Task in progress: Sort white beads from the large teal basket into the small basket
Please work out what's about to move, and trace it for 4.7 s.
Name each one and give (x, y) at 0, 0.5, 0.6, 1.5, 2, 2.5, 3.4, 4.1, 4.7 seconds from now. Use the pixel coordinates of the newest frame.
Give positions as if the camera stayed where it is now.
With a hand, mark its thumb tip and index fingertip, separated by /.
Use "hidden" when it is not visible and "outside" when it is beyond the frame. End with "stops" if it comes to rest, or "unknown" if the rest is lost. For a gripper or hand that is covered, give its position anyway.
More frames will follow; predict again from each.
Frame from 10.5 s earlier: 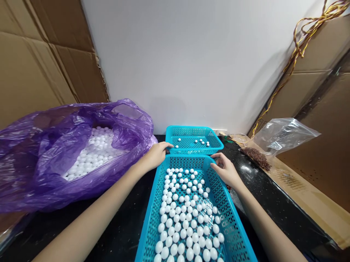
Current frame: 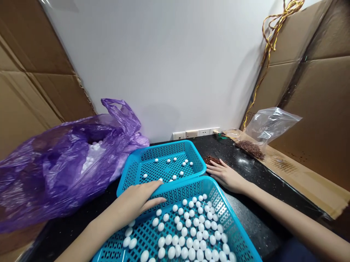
small brown bead cap: hidden hidden hidden hidden hidden (202, 147) (171, 182) (173, 177) (180, 164)
left hand: (165, 198)/(164, 185) (172, 181)/(171, 176) (172, 176)/(172, 171) (182, 206)/(182, 213) (177, 215)/(185, 221) (177, 220)/(186, 221) (180, 214)/(183, 221) (176, 208)/(178, 217) (178, 167)/(180, 165)
right hand: (212, 177)/(203, 170) (206, 160)/(203, 158) (206, 164)/(203, 160) (206, 160)/(205, 160) (207, 159)/(204, 161) (204, 150)/(203, 149) (173, 184)/(171, 181) (177, 177)/(175, 175) (183, 166)/(183, 161)

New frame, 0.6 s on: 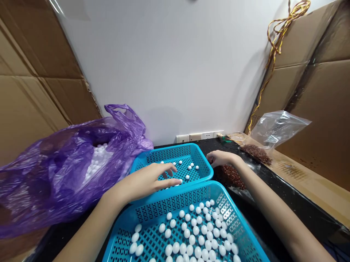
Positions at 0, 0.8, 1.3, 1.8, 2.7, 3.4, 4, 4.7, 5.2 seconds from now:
small brown bead cap: hidden hidden hidden (208, 150) (177, 187) (179, 182) (186, 168) stops
left hand: (178, 180)/(178, 175) (189, 213)/(189, 220) (183, 223)/(191, 229) (182, 228)/(193, 230) (186, 222)/(189, 229) (182, 215)/(184, 225) (184, 172)/(186, 169) stops
right hand: (211, 168)/(208, 164) (211, 164)/(210, 164) (212, 163)/(209, 165) (210, 153)/(208, 152) (180, 189)/(178, 186) (183, 181)/(181, 179) (189, 170)/(189, 164) (189, 172)/(192, 167) (189, 173)/(190, 167)

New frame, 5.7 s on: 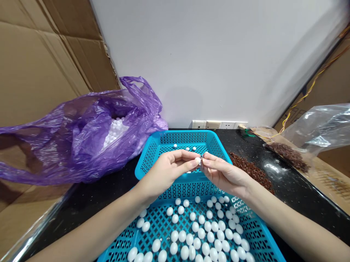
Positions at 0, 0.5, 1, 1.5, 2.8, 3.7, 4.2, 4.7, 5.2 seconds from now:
white bead: hidden hidden hidden hidden (204, 180) (203, 183) (200, 165) (200, 165) (193, 150)
left hand: (200, 163)/(200, 159) (201, 165)/(204, 161) (202, 166)/(204, 162) (185, 156)/(188, 149) (205, 186)/(207, 182) (204, 187)/(207, 185) (198, 170)/(202, 166) (199, 168)/(202, 164) (194, 155)/(194, 150)
right hand: (205, 163)/(205, 157) (205, 164)/(200, 158) (204, 165)/(197, 158) (205, 151)/(203, 156) (210, 145)/(194, 156) (213, 143)/(190, 155) (207, 150)/(196, 156) (202, 159)/(198, 158) (205, 152)/(199, 161)

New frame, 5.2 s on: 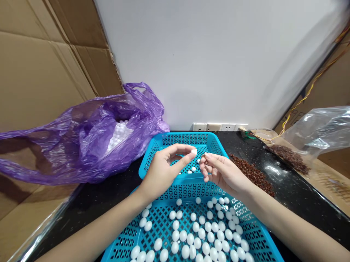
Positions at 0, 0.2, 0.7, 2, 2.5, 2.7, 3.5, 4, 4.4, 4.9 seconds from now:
white bead: (194, 151) (197, 159) (198, 158) (202, 162) (203, 164) (203, 162) hidden hidden hidden hidden
left hand: (195, 156)/(195, 152) (199, 161)/(199, 158) (198, 162)/(201, 157) (201, 167)/(203, 157) (203, 169)/(205, 160) (200, 165)/(200, 153) unknown
right hand: (206, 154)/(199, 163) (205, 155)/(200, 164) (206, 156)/(204, 164) (206, 161)/(206, 165) (206, 164)/(206, 165) (212, 152)/(209, 160) (215, 146)/(211, 156) (232, 157)/(229, 156) (241, 166)/(233, 163) (243, 164)/(235, 164)

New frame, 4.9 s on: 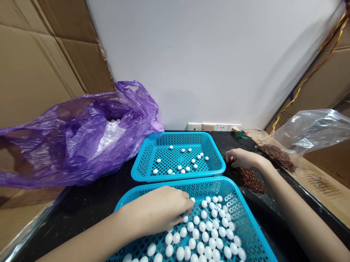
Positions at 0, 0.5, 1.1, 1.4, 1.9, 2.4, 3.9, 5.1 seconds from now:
white bead: hidden hidden hidden hidden hidden hidden (182, 164) (180, 156)
small brown bead cap: hidden hidden hidden hidden hidden (230, 137) (193, 165) (184, 166)
left hand: (181, 216)/(183, 219) (181, 217)/(184, 219) (183, 218)/(184, 217) (184, 219)/(184, 216) (184, 219)/(184, 216) (184, 218)/(183, 216) (185, 165)/(180, 168) (183, 156)/(178, 161)
right hand: (236, 164)/(229, 164) (234, 162)/(229, 163) (234, 160)/(231, 162) (233, 161)/(230, 162) (230, 160)/(230, 160) (230, 138)/(231, 138) (197, 158)/(193, 169) (195, 169)/(188, 165)

